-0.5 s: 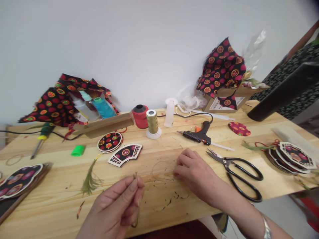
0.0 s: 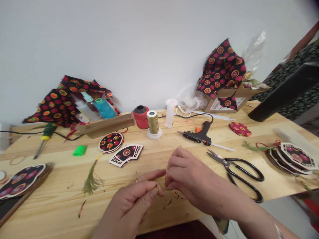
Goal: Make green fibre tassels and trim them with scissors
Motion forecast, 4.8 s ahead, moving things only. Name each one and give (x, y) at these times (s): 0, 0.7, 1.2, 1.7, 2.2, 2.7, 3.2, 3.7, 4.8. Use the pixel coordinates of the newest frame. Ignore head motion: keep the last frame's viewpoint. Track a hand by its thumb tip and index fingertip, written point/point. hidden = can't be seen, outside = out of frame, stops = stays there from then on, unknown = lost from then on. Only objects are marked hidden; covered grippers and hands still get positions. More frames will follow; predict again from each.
green fibre bundle: (159, 190) (155, 179) (154, 180) (158, 184) (157, 188) (155, 181) (159, 181) (148, 193) (133, 177)
left hand: (161, 188)/(161, 194) (156, 179)/(161, 189) (159, 180)/(161, 196) (163, 185)/(163, 205) (167, 187)/(168, 200) (160, 181)/(163, 193) (165, 185)/(164, 193) (151, 177)/(152, 177) (112, 172)/(110, 174)
right hand: (173, 181)/(170, 191) (160, 178)/(163, 182) (156, 183)/(157, 187) (158, 178)/(161, 188) (155, 189)/(159, 189) (157, 176)/(163, 184) (157, 173)/(162, 181) (166, 157)/(157, 156) (166, 170)/(167, 178)

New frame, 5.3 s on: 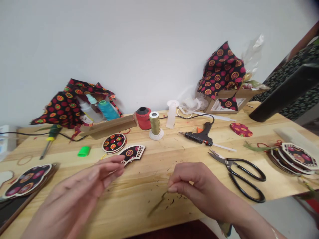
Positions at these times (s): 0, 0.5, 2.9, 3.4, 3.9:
black-handled scissors: (237, 171) (237, 171) hidden (186, 205) (184, 220)
green fibre bundle: (160, 201) (164, 191) (159, 184) (157, 184) (148, 175)
left hand: (99, 172)/(111, 169) (167, 187)/(170, 173) (161, 183)/(163, 190) (160, 185)/(162, 189) (152, 175)/(155, 175)
right hand: (169, 187)/(172, 197) (168, 189)/(168, 202) unknown

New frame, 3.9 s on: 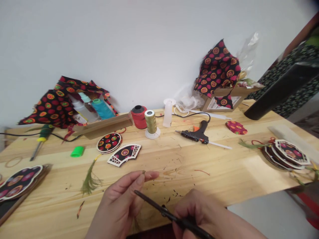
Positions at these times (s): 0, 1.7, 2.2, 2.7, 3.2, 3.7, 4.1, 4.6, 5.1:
black-handled scissors: (177, 220) (223, 166) stops
green fibre bundle: (143, 175) (141, 210) (140, 212) (143, 203) (156, 179) (159, 179) (162, 182) stops
left hand: (147, 175)/(150, 174) (151, 173)/(153, 174) (151, 174)/(154, 178) (153, 171)/(158, 175) (156, 174)/(161, 180) (159, 177)/(162, 189) (162, 179)/(168, 191) (162, 182)/(162, 200) (162, 181)/(163, 201)

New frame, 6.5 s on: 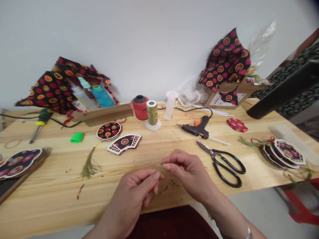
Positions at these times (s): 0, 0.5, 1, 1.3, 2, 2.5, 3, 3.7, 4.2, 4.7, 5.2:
green fibre bundle: (161, 172) (157, 175) (155, 170) (159, 173) (156, 168) (149, 180) (148, 167) (143, 163) (154, 195) (154, 188) (157, 186)
left hand: (161, 172)/(160, 190) (157, 175)/(156, 194) (155, 171)/(161, 179) (162, 174)/(164, 182) (158, 171)/(159, 170) (144, 161)/(145, 153) (141, 158)/(141, 154) (111, 158)/(111, 160) (96, 167)/(104, 161) (159, 171)/(166, 164) (163, 175)/(169, 174)
right hand: (165, 166)/(162, 168) (155, 176)/(156, 173) (160, 167)/(163, 172) (160, 166)/(163, 172) (162, 160)/(158, 163) (146, 163)/(132, 168) (153, 169)/(153, 183) (169, 158)/(166, 166) (162, 174)/(163, 185) (164, 178)/(162, 192) (166, 180)/(162, 190)

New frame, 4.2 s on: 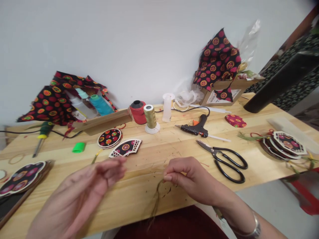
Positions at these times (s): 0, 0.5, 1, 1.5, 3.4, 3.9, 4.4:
black-handled scissors: (222, 158) (222, 158) (222, 158) (222, 158) (185, 196) (184, 189) (183, 192)
green fibre bundle: (157, 198) (157, 191) (160, 189) (165, 179) (147, 173) (156, 171) (156, 174)
left hand: (98, 175)/(106, 169) (160, 174)/(167, 166) (165, 177)/(172, 176) (165, 178)/(169, 181) (147, 169)/(149, 172) (157, 171)/(158, 177) (156, 171)/(158, 177)
right hand: (164, 176)/(166, 188) (166, 181)/(165, 195) (168, 182)/(165, 193) (170, 173)/(169, 179) (182, 228)/(188, 212) (176, 211)/(188, 211) (173, 215)/(189, 212)

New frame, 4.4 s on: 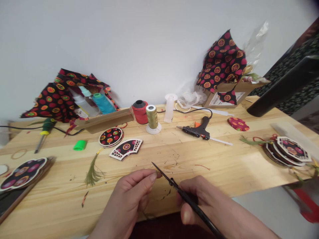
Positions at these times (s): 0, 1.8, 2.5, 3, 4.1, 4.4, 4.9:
black-handled scissors: (184, 195) hidden (233, 163) stops
green fibre bundle: (157, 175) (149, 169) (150, 169) (148, 181) (148, 161) (149, 160) (151, 164)
left hand: (157, 172)/(158, 179) (149, 168)/(149, 169) (151, 168)/(151, 172) (153, 164)/(156, 167) (150, 160)/(154, 160) (151, 159)/(152, 163) (155, 162)/(159, 162)

